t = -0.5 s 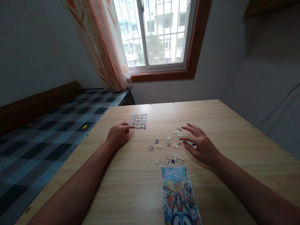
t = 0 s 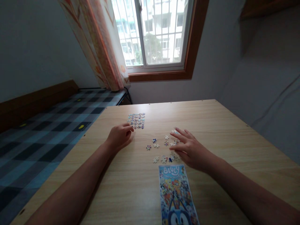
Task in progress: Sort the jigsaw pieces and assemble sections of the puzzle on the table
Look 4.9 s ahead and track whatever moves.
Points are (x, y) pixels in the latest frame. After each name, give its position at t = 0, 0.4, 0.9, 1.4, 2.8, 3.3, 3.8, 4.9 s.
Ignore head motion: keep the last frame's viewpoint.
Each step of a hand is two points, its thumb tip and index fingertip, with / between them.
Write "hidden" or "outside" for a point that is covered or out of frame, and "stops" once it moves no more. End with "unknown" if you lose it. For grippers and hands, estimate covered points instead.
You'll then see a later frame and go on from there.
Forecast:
small multicolored jigsaw piece: hidden hidden (171, 144) (168, 147) (125, 128) (126, 128) (125, 128) (127, 126)
left hand: (130, 131)/(133, 133) (128, 139)/(128, 144) (135, 137)/(139, 142) (167, 148)/(168, 148) (125, 130)/(125, 131) (125, 129)/(124, 131) (123, 129)/(124, 130) (124, 128)/(125, 126)
right hand: (176, 150)/(170, 150) (175, 152)/(171, 153) (174, 144)/(174, 145) (171, 147)/(170, 147) (179, 142)/(174, 143) (180, 141)/(175, 142) (197, 129)/(192, 129) (198, 126)/(192, 125)

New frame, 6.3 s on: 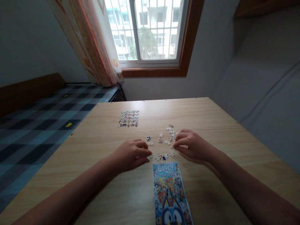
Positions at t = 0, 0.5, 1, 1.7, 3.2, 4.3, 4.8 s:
pinkish patterned jigsaw piece: (158, 157) (158, 157) (158, 157) (156, 159) (108, 128) (117, 115) (119, 115)
left hand: (148, 160)/(152, 157) (148, 158)/(149, 156) (147, 154)/(152, 150) (150, 161)/(154, 162) (107, 129)/(108, 129) (117, 116)/(118, 116) (118, 116)/(119, 116)
right hand: (175, 148)/(175, 151) (176, 150)/(173, 150) (167, 157)/(165, 156) (166, 161)/(160, 158) (170, 148)/(165, 149) (175, 144)/(170, 143) (175, 144)/(170, 144)

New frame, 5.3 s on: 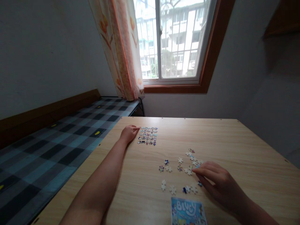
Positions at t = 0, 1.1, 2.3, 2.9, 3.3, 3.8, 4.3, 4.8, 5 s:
pale jigsaw piece: (189, 154) (189, 154) (189, 154) (189, 154) (188, 153) (188, 151) (204, 140) (209, 134) (213, 127)
left hand: (139, 129)/(140, 128) (131, 128)/(129, 128) stops
right hand: (199, 175)/(193, 174) (201, 153)/(195, 148) (202, 128)/(202, 123) (200, 135)/(199, 126) (192, 150)/(186, 151) (195, 149)/(189, 150) (202, 140)/(203, 138) (209, 134)/(208, 134) (213, 126)/(211, 126)

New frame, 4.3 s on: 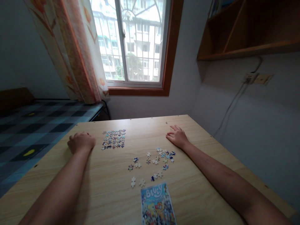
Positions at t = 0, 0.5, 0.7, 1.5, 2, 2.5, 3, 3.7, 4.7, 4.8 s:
pale jigsaw piece: (167, 135) (171, 129) (173, 124) (168, 122) stops
right hand: (167, 136)/(167, 134) (171, 130)/(171, 130) (173, 124)/(172, 124) (168, 123)/(167, 124) (168, 123)/(167, 123) (169, 123)/(168, 124) (167, 125)/(165, 124) (169, 123)/(167, 123) (160, 152)/(160, 149) (160, 153)/(161, 150)

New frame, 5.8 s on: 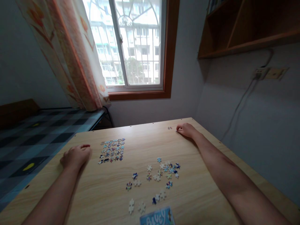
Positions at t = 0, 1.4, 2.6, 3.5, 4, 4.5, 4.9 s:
light blue jigsaw piece: (159, 160) (159, 160) (159, 160) (165, 135) (166, 134) (166, 130) (166, 129)
right hand: (178, 131)/(177, 131) (175, 129)/(174, 129) (167, 130)/(167, 131) (167, 135)/(166, 137) (167, 135)/(165, 137) (169, 134)/(165, 131) (168, 132)/(166, 130)

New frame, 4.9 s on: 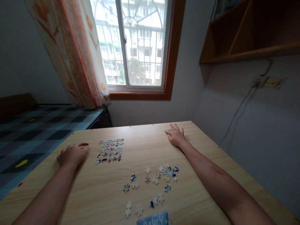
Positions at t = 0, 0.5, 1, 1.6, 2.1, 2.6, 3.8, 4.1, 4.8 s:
white-backed jigsaw piece: (148, 170) (148, 170) (148, 170) (148, 170) (148, 170) (154, 150) (177, 130) stops
right hand: (168, 135)/(165, 132) (168, 134)/(165, 132) (167, 134)/(165, 131) (168, 134)/(166, 132) (149, 164)/(147, 161) (156, 149)/(155, 150) (182, 131)/(178, 130) (180, 131)/(177, 131) (179, 131)/(175, 130)

